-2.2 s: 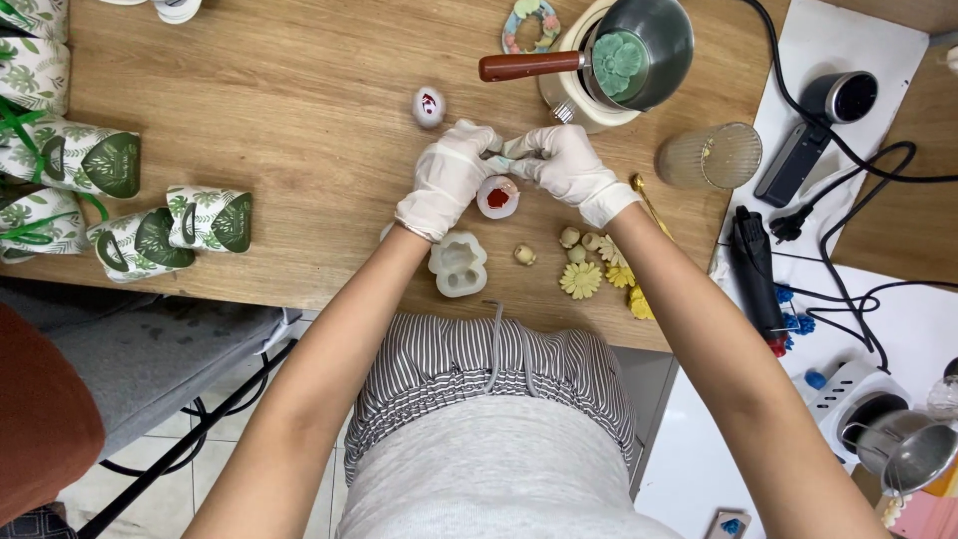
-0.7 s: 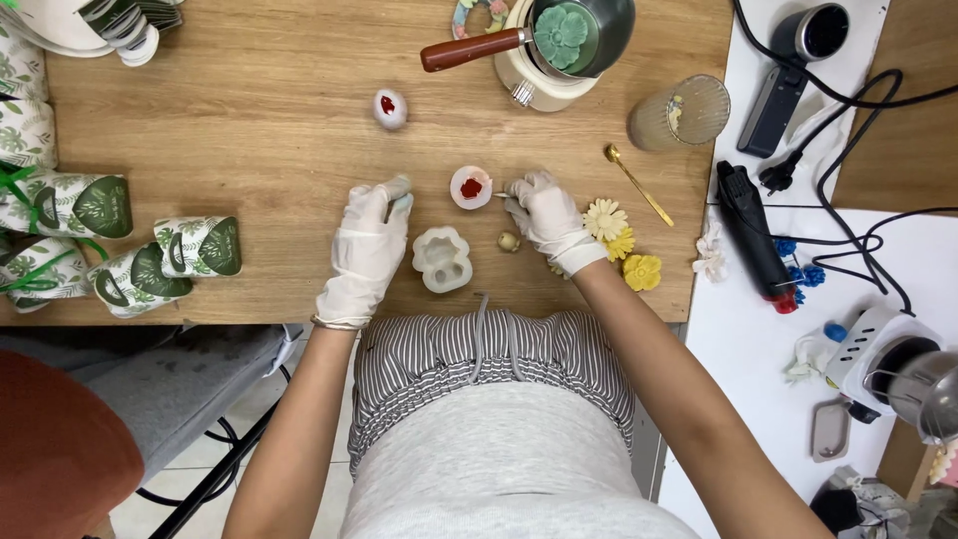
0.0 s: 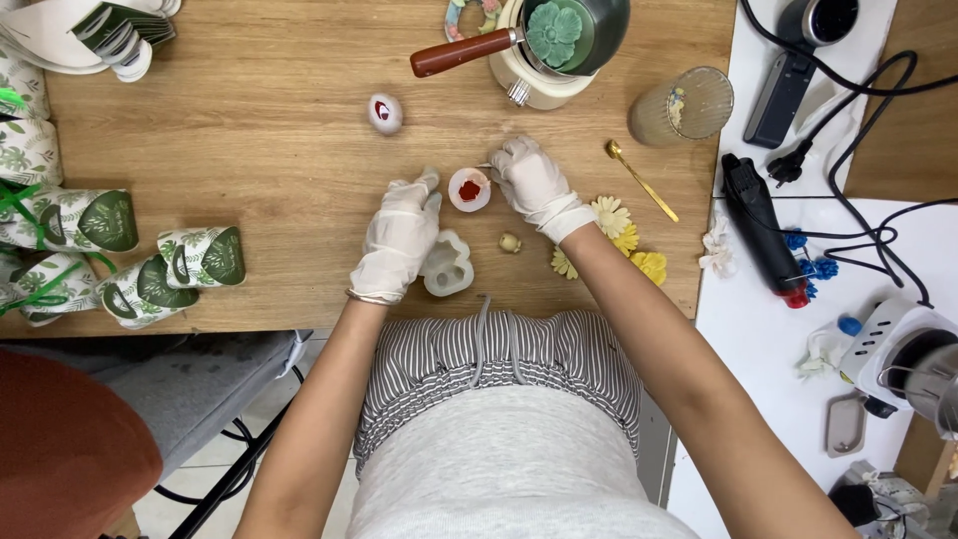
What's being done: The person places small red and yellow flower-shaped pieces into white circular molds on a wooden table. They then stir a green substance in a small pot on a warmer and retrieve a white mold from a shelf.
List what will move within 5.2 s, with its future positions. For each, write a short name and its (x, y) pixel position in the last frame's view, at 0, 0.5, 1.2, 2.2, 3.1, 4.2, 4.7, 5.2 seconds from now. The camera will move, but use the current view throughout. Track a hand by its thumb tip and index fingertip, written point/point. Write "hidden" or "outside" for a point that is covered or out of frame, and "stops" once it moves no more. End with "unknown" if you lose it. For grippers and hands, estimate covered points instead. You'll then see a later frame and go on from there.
small white pointed scraper: (485, 166) (446, 148) (438, 163) (468, 190) (508, 156) (442, 160) (488, 185) (481, 190)
left hand: (436, 196)/(435, 173) (429, 173)/(416, 178) (440, 167)/(420, 171) (464, 207)/(450, 167) (421, 176)/(418, 164) (446, 159)/(430, 160) (478, 188)/(478, 172) (482, 205)/(479, 183)
right hand: (497, 174)/(497, 165) (456, 152)/(446, 136) (471, 173)/(449, 163) (485, 207)/(484, 198) (512, 156)/(515, 146) (459, 165)/(451, 156) (490, 192)/(485, 179) (491, 200)/(486, 196)

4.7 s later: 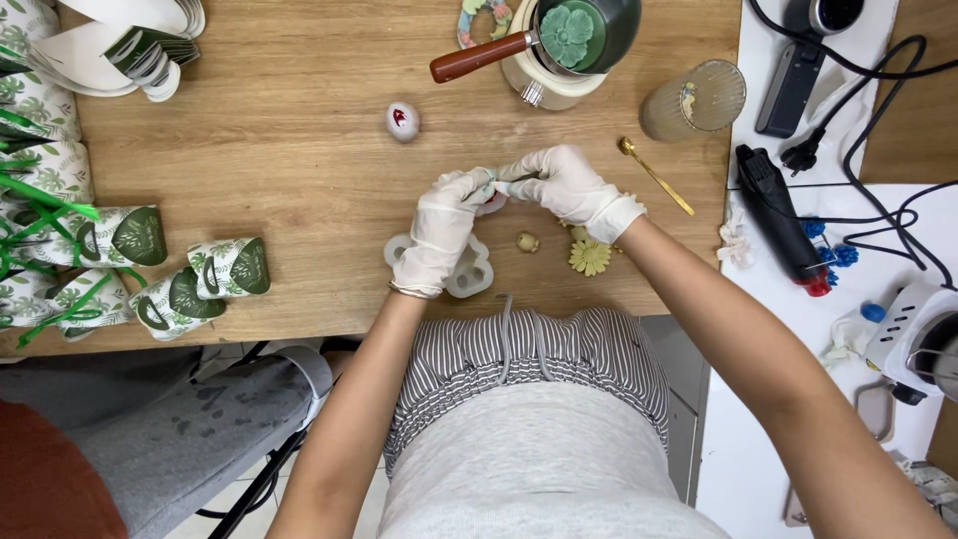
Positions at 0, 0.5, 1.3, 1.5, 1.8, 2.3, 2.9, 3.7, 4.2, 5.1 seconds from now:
small white pointed scraper: (501, 187) (495, 192) (488, 204) (487, 209) (493, 207) (506, 178) (514, 188) (492, 201) (511, 189) (506, 193)
left hand: (492, 190)/(491, 175) (497, 206)/(492, 185) (484, 199)/(486, 203) (482, 199)/(485, 211) (478, 190)/(480, 207) (503, 208)/(463, 148) (497, 213)/(478, 154) (490, 213)/(478, 157) stops
right hand: (504, 193)/(498, 181) (505, 202)/(500, 197) (491, 215)/(486, 207) (491, 218)/(487, 211) (503, 212)/(495, 212) (519, 182)/(514, 168) (521, 195)/(519, 189) (499, 207)/(497, 205) (517, 197)/(516, 194) (510, 198)/(511, 191)

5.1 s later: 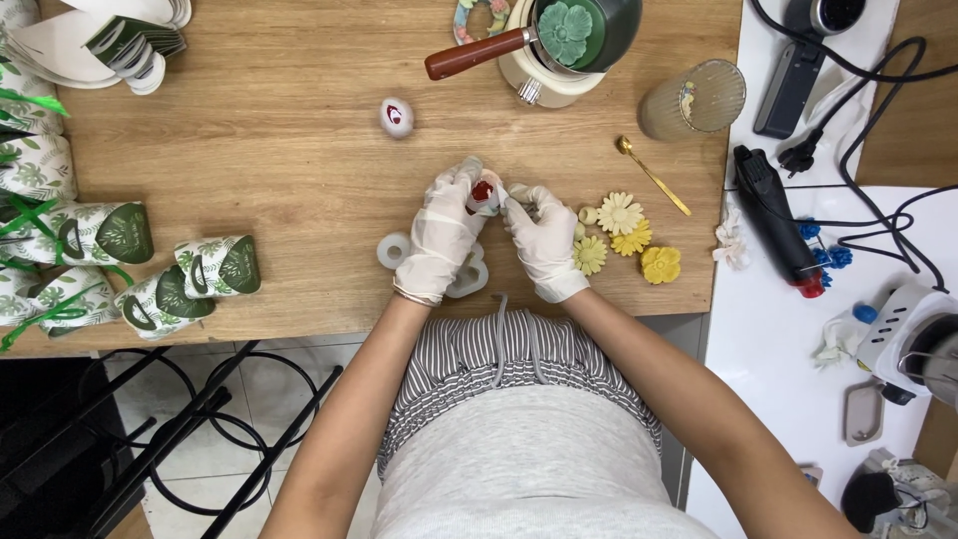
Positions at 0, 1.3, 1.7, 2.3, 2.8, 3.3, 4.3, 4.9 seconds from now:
small white pointed scraper: (501, 195) (485, 189) (489, 192) (512, 202) (494, 209) (495, 206) (493, 204) (494, 216)
right hand: (506, 200)/(507, 193) (487, 193)/(502, 190) (510, 230)/(495, 188) (515, 239)/(513, 216) (499, 209)/(500, 206) (500, 217)/(502, 205) (498, 212)/(502, 204) (503, 229)/(502, 228)

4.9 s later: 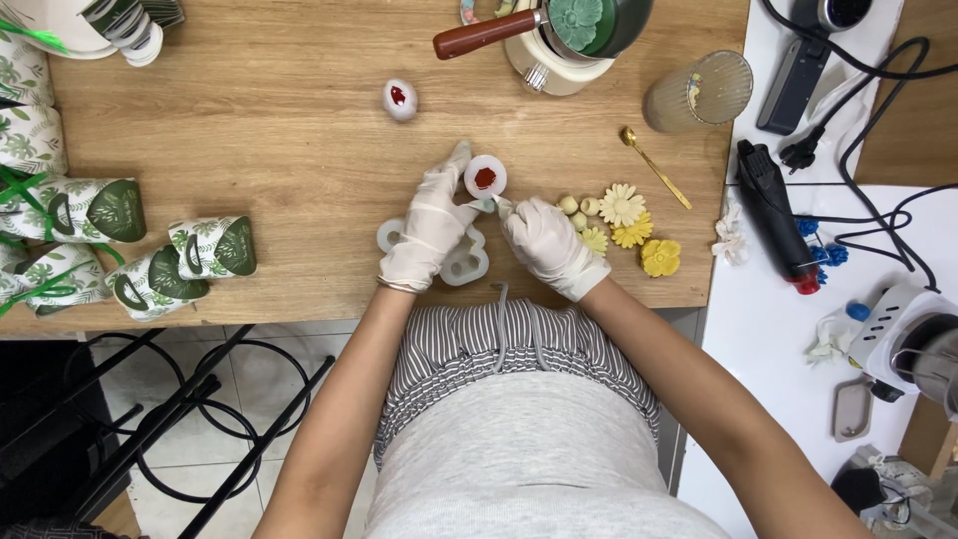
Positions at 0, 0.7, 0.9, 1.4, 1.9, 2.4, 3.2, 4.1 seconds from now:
small white pointed scraper: (498, 202) (482, 193) (479, 190) (481, 194) (480, 189) (477, 187) (472, 176) (494, 182)
left hand: (478, 202)/(465, 141) (470, 175)/(473, 156) (471, 174)/(473, 156) (472, 167)/(477, 158) (473, 169)/(478, 157) (471, 170)/(476, 160) (471, 169)/(473, 158) (459, 189)/(455, 135)
right hand: (506, 216)/(506, 215) (484, 203)/(489, 206) (480, 199)/(483, 203) (481, 201)/(485, 207) (480, 194)/(484, 205) (478, 197)/(481, 203) (471, 176)/(475, 189) (497, 197)/(507, 201)

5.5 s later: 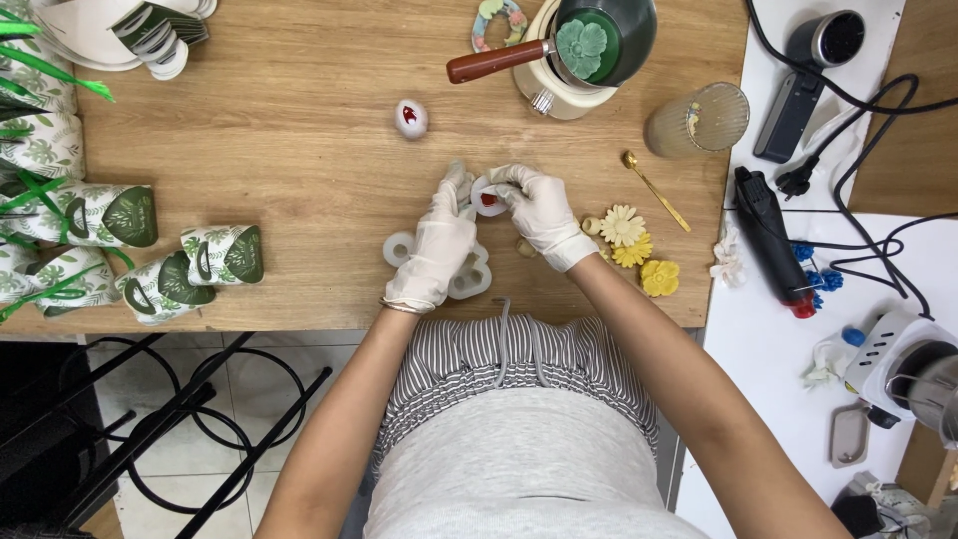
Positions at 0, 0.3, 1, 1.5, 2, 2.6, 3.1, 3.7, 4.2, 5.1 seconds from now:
round white mold with red wax: (489, 196) (492, 193) (495, 198) (495, 198) (494, 204) (494, 200) (394, 182) (363, 145) (372, 136) (371, 133)
small white pointed scraper: (489, 190) (508, 188) (559, 201) (588, 198) (587, 202) (587, 202) (587, 202) (575, 186) (583, 158) (528, 145)
left hand: (463, 221)/(455, 161) (475, 214)/(468, 167) (466, 222)/(459, 178) (494, 225)/(499, 145) (492, 224)/(520, 167) (496, 225)/(506, 183) (414, 209)/(399, 152) (389, 169)/(357, 134) (397, 160)/(362, 125) (436, 200)/(406, 198)
right hand: (499, 188)/(494, 177) (519, 190)/(518, 179) (560, 221)/(563, 206) (593, 212)/(600, 193) (627, 263)/(631, 247) (623, 261)/(625, 247) (617, 260)/(621, 245) (575, 192)/(585, 176) (582, 165)/(587, 160) (532, 151)/(536, 155)

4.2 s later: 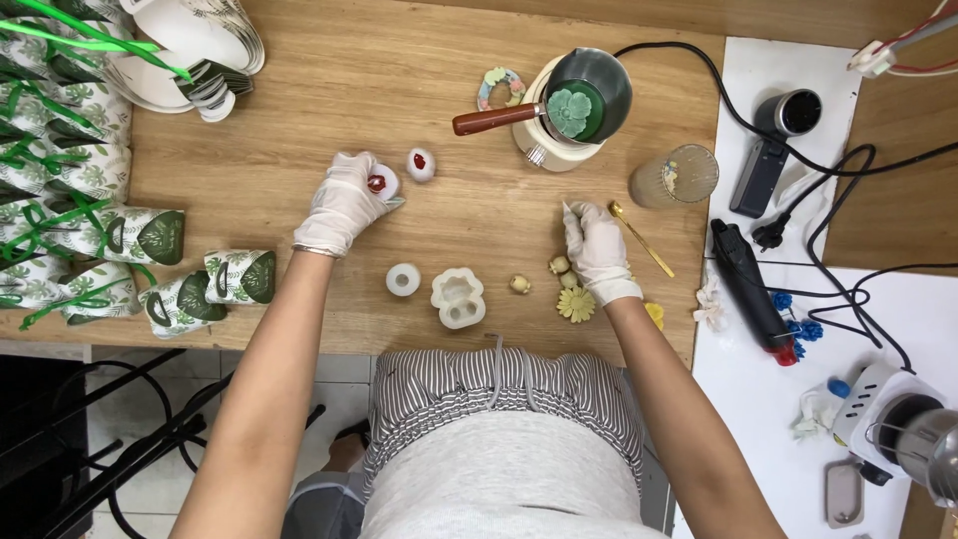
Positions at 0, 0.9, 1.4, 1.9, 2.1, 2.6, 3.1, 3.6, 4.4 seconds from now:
small white pointed scraper: (566, 208) (518, 197) (485, 222) (457, 235) (407, 198) (385, 185) (422, 207) (370, 180) (456, 237)
left hand: (401, 204)/(372, 173) (433, 238)/(406, 236) (477, 227)/(454, 224) (451, 228)/(428, 229) (397, 194)/(384, 202) (375, 177)/(369, 195) (371, 198)/(373, 204) (373, 174)/(343, 162) (371, 197)/(357, 187)
right hand: (565, 215)/(571, 211) (522, 202)/(526, 206) (491, 224)/(500, 228) (463, 230)/(460, 224) (412, 198)/(413, 196) (392, 193)/(397, 194) (434, 225)/(436, 221) (384, 183)/(388, 178) (474, 252)/(477, 242)

